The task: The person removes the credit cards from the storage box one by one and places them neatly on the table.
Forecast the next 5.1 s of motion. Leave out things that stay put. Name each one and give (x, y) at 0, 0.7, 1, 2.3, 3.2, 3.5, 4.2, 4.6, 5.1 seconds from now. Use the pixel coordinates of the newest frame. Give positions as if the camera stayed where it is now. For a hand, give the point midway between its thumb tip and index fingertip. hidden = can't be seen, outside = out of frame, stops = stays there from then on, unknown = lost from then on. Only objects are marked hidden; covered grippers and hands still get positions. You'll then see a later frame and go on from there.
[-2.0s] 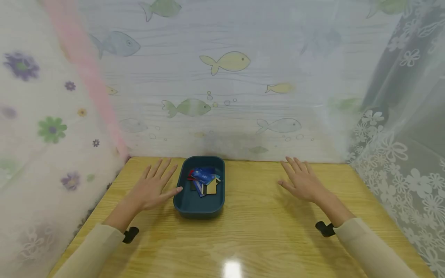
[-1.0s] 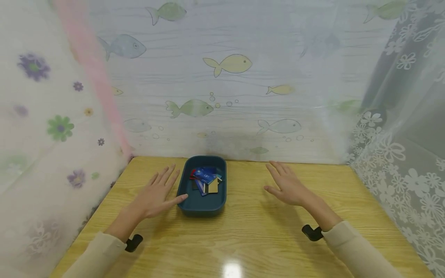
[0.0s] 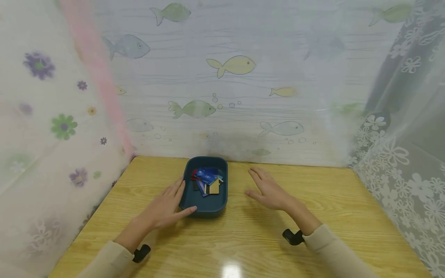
right hand: (245, 179) (234, 179) (229, 179) (204, 171) (205, 175) (205, 180) (205, 178) stops

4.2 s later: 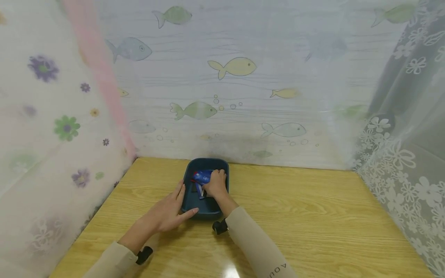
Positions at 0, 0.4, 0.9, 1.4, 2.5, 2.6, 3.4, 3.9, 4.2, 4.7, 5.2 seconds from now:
blue VIP card: (203, 177) (202, 177) (202, 176) (203, 174) (206, 171) (208, 171) (219, 171) (227, 171) (233, 170) (240, 168) (243, 171)
right hand: (206, 180) (205, 180) (204, 178) (204, 174) (211, 168) (212, 168) (222, 167) (231, 167) (237, 167) (244, 164) (246, 168)

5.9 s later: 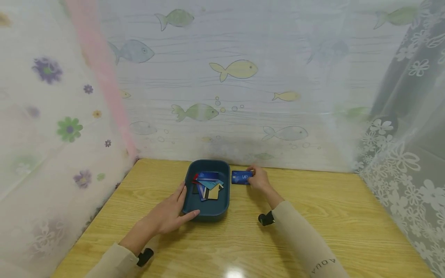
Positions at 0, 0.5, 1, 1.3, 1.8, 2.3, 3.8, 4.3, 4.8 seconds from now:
right hand: (246, 175) (246, 175) (247, 176) (247, 178) (246, 175) (248, 174) (218, 178) (206, 180) (206, 174)

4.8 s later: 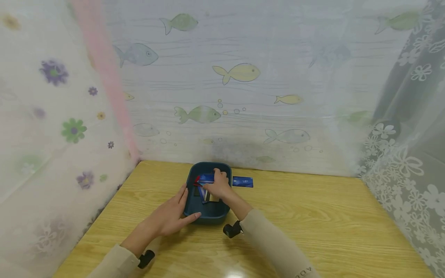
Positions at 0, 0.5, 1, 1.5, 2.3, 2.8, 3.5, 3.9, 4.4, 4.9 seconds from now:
dark blue striped card: (208, 178) (208, 178) (204, 181) (204, 182) (204, 182) (205, 179) (206, 173) (212, 175) (222, 176) (233, 175)
right hand: (207, 176) (211, 175) (209, 181) (207, 187) (207, 182) (209, 177) (211, 169) (216, 170) (226, 170) (237, 171)

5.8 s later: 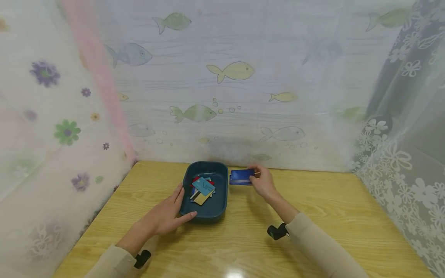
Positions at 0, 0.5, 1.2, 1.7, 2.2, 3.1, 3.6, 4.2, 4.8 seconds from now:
dark blue striped card: (243, 177) (252, 178) (261, 179) (263, 180) (263, 180) stops
right hand: (247, 172) (257, 174) (266, 175) (266, 176) (265, 177) (264, 178) (263, 179) stops

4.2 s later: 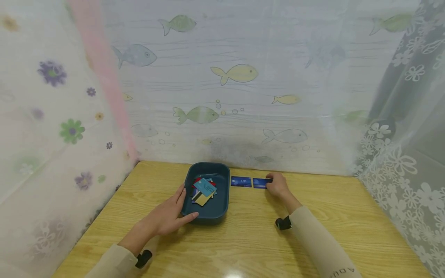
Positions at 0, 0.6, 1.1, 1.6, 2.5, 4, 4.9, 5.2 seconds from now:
right hand: (265, 180) (262, 180) (256, 181) (247, 183) (227, 186) (201, 185) (205, 189) (205, 189)

